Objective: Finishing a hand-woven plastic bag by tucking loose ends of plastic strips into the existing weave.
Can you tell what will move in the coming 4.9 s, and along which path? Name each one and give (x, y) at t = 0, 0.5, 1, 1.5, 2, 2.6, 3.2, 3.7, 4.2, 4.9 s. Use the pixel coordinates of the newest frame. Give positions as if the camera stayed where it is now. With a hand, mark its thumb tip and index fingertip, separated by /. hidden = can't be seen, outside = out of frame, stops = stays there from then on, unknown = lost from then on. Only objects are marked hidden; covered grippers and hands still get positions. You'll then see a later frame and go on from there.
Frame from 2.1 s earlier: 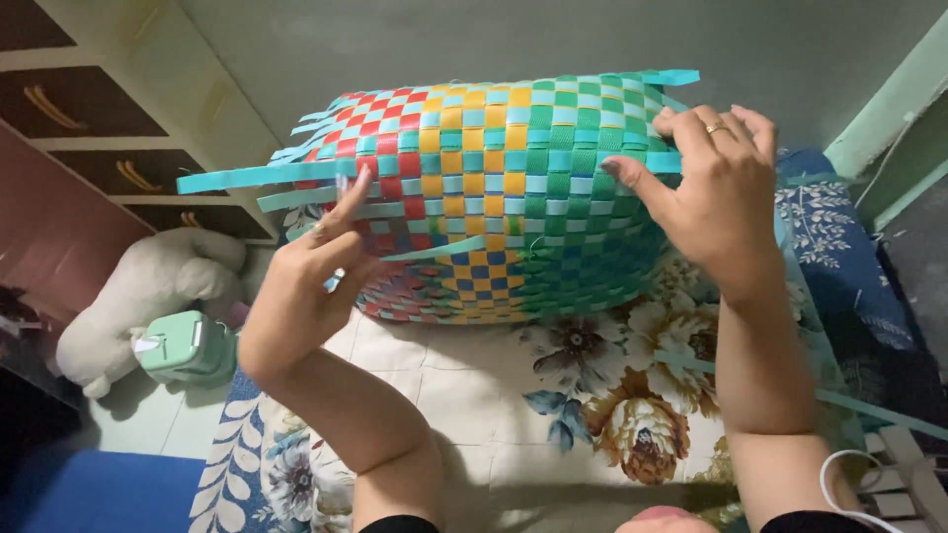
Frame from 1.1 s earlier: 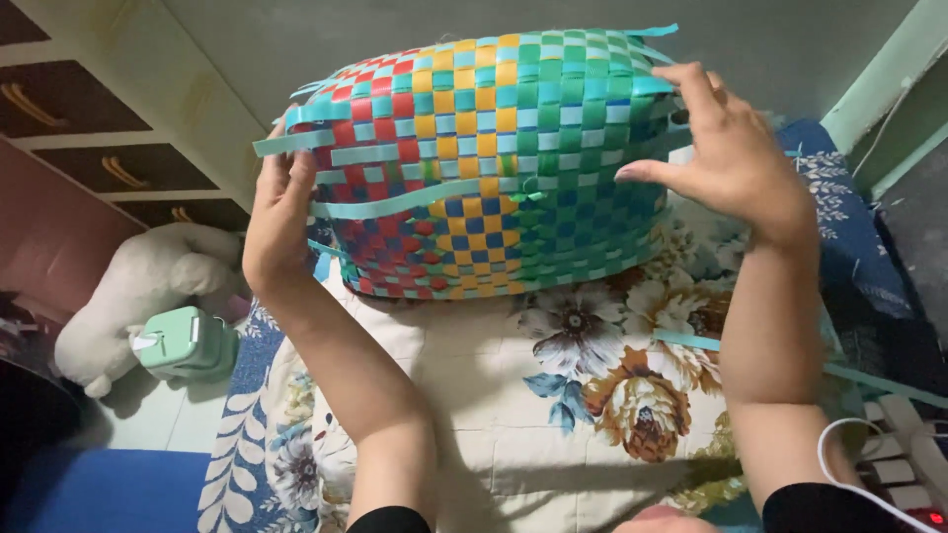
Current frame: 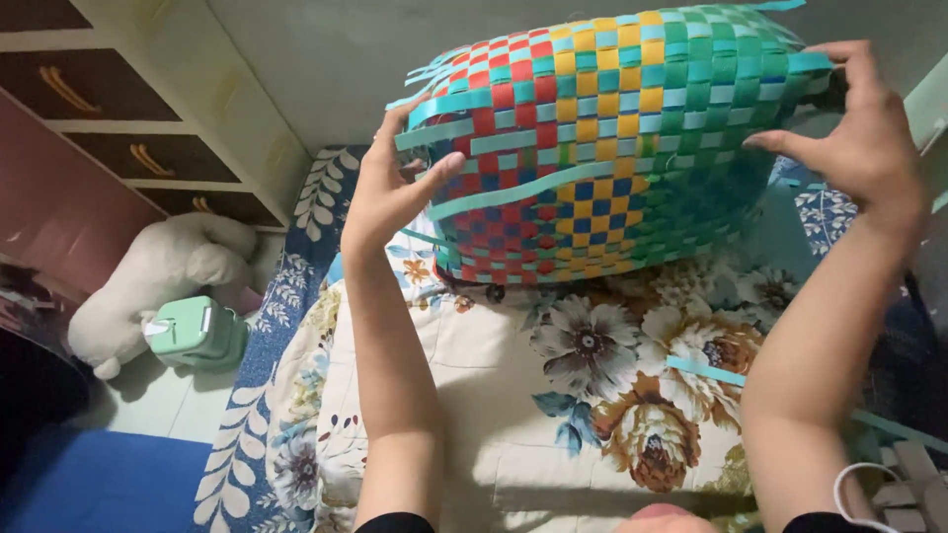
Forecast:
multicolored woven plastic bag: (607, 145) (604, 147) (586, 151) (597, 147) (594, 153) (594, 150) (598, 152) stops
left hand: (460, 162)/(431, 101) (509, 118)/(459, 71) (501, 107)/(462, 72) (508, 112)/(468, 75) (507, 118)/(466, 79) (508, 119)/(466, 80) (507, 119)/(467, 79) (511, 124)/(468, 80) (512, 128)/(467, 83) (528, 200)/(505, 195)
right hand: (762, 148)/(815, 55) (773, 174)/(832, 85) (601, 185)/(604, 119) (563, 291)/(556, 280) (585, 210)/(577, 201) (626, 205)/(637, 212) (611, 190)/(628, 196) (584, 210)/(599, 190) (581, 183)/(589, 180) (586, 181)/(588, 166)

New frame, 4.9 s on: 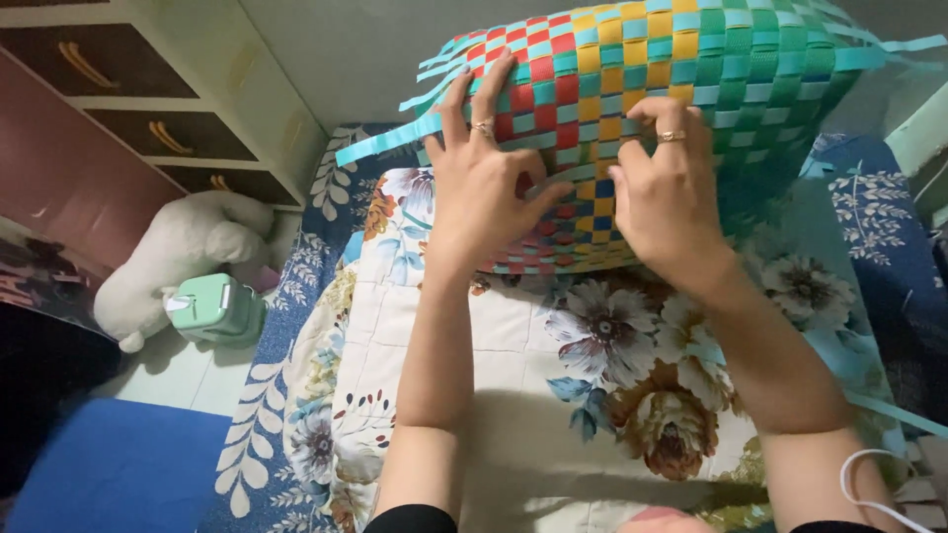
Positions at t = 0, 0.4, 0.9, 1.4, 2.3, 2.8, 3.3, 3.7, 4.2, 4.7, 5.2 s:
left hand: (557, 186)/(533, 180) (517, 229)/(509, 220) (557, 231)/(522, 105) (540, 223)/(526, 94) (545, 194)/(519, 150) (545, 188)/(506, 171) (540, 194)/(526, 182) (476, 251)/(491, 242) (503, 283)/(479, 263) (512, 169)/(502, 94) (512, 164)/(508, 103)
right hand: (619, 168)/(623, 152) (556, 217)/(553, 175) (575, 216)/(577, 216) (624, 188)/(632, 193) (578, 183)/(587, 179) (574, 181)/(585, 177) (566, 192)/(585, 182) (553, 196)/(576, 178) (537, 246)/(537, 233) (555, 215)/(566, 207) (527, 238)/(525, 226)

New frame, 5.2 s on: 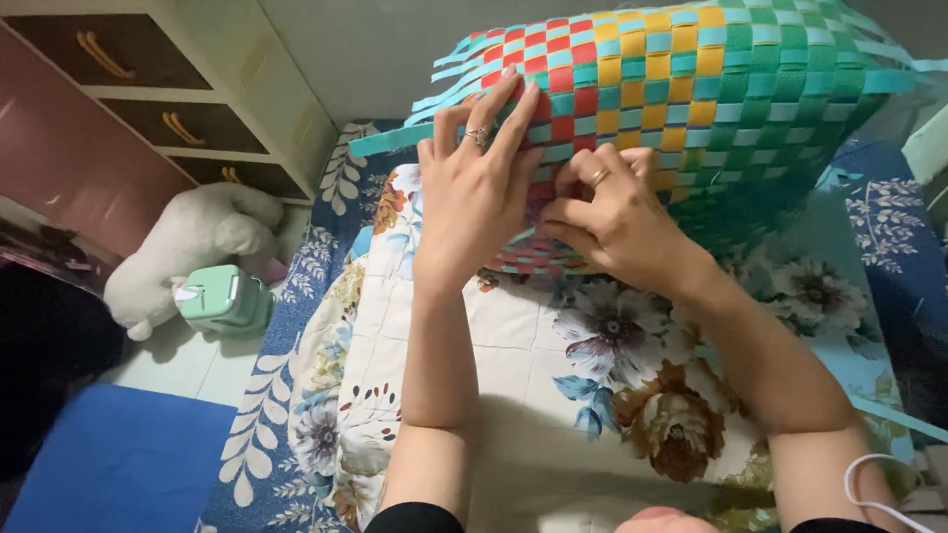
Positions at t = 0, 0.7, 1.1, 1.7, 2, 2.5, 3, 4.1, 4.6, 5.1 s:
left hand: (534, 152)/(534, 87) (548, 162)/(537, 89) (560, 163)/(539, 94) (515, 204)/(503, 196) (516, 192)/(514, 191) (491, 235)/(498, 230) (503, 200)/(505, 182) (523, 171)/(510, 119) (529, 181)/(510, 122) (531, 176)/(512, 115)
right hand: (546, 229)/(545, 216) (576, 201)/(592, 198) (561, 197)/(569, 189) (567, 204)/(572, 197) (530, 194)/(561, 208) (542, 209)/(546, 177) (515, 225)/(519, 210) (498, 206)/(513, 190) (521, 187)/(539, 170) unknown

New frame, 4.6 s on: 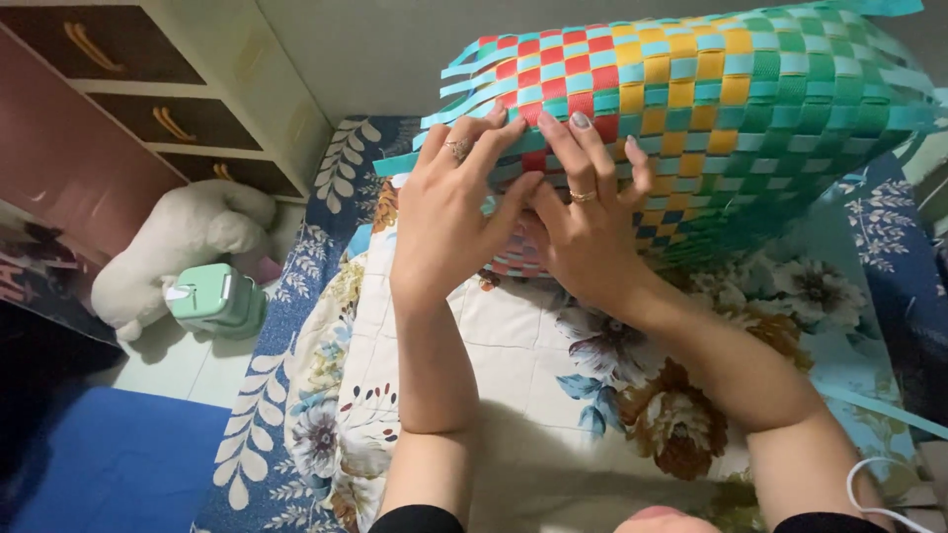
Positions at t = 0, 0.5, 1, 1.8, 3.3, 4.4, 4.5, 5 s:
multicolored woven plastic bag: (678, 136) (677, 142) (664, 141) (665, 145) (568, 166) (607, 252) (585, 250) (578, 262)
left hand: (535, 184)/(516, 125) (537, 180)/(519, 118) (521, 203)/(506, 110) (486, 190)/(436, 165) (538, 143)/(466, 95) (659, 358)/(625, 309) (602, 343)/(601, 351) unknown

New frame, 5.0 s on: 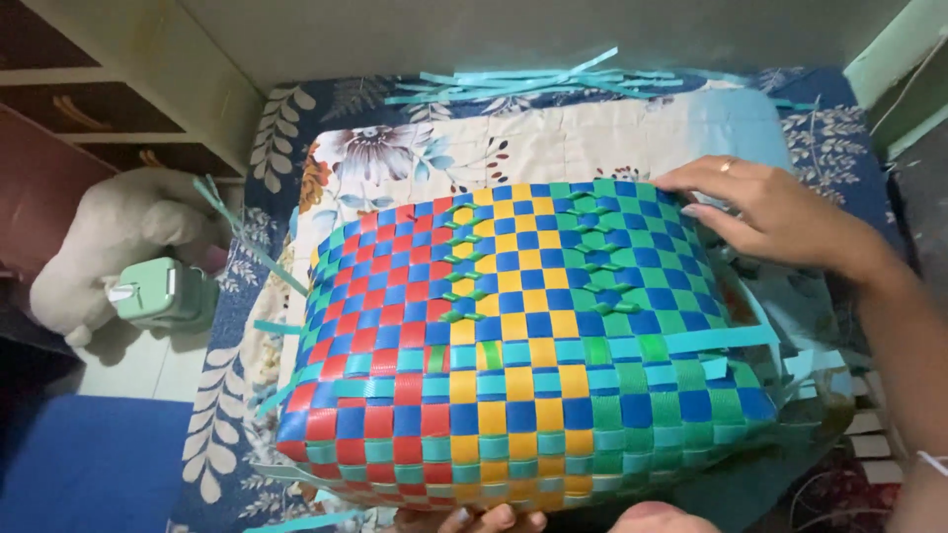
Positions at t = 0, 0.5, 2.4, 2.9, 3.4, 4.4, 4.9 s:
multicolored woven plastic bag: (518, 341) (523, 389) (486, 370) (479, 362) (475, 367) (496, 337) (496, 327)
right hand: (703, 214)/(664, 191) (807, 370)/(759, 357) unknown

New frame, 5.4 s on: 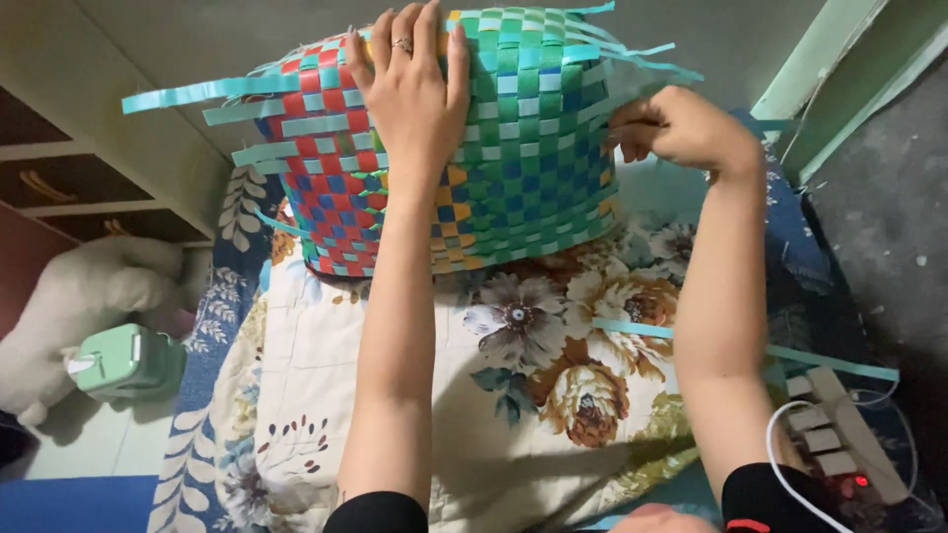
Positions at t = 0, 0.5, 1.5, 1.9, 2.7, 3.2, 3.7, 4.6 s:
multicolored woven plastic bag: (447, 145) (438, 133) (442, 134) (445, 134) (446, 132) (446, 123) stops
long turquoise plastic strip: (748, 126) (744, 86) (618, 143) (620, 127) (596, 138) (614, 99) (614, 89) (614, 110)
left hand: (460, 32)/(434, 1) (458, 50)/(426, 4) (469, 72)/(434, 18) (472, 75)/(435, 21) (470, 69)/(434, 15) (453, 15)/outside (456, 14)/outside (459, 12)/outside
right hand: (618, 143)/(608, 141) (639, 128)/(629, 138) (644, 148)/(628, 147) (602, 200)/(573, 172) (506, 266)/(511, 257) (594, 123)/(576, 121) (629, 109)/(611, 111) (615, 119)/(629, 133)

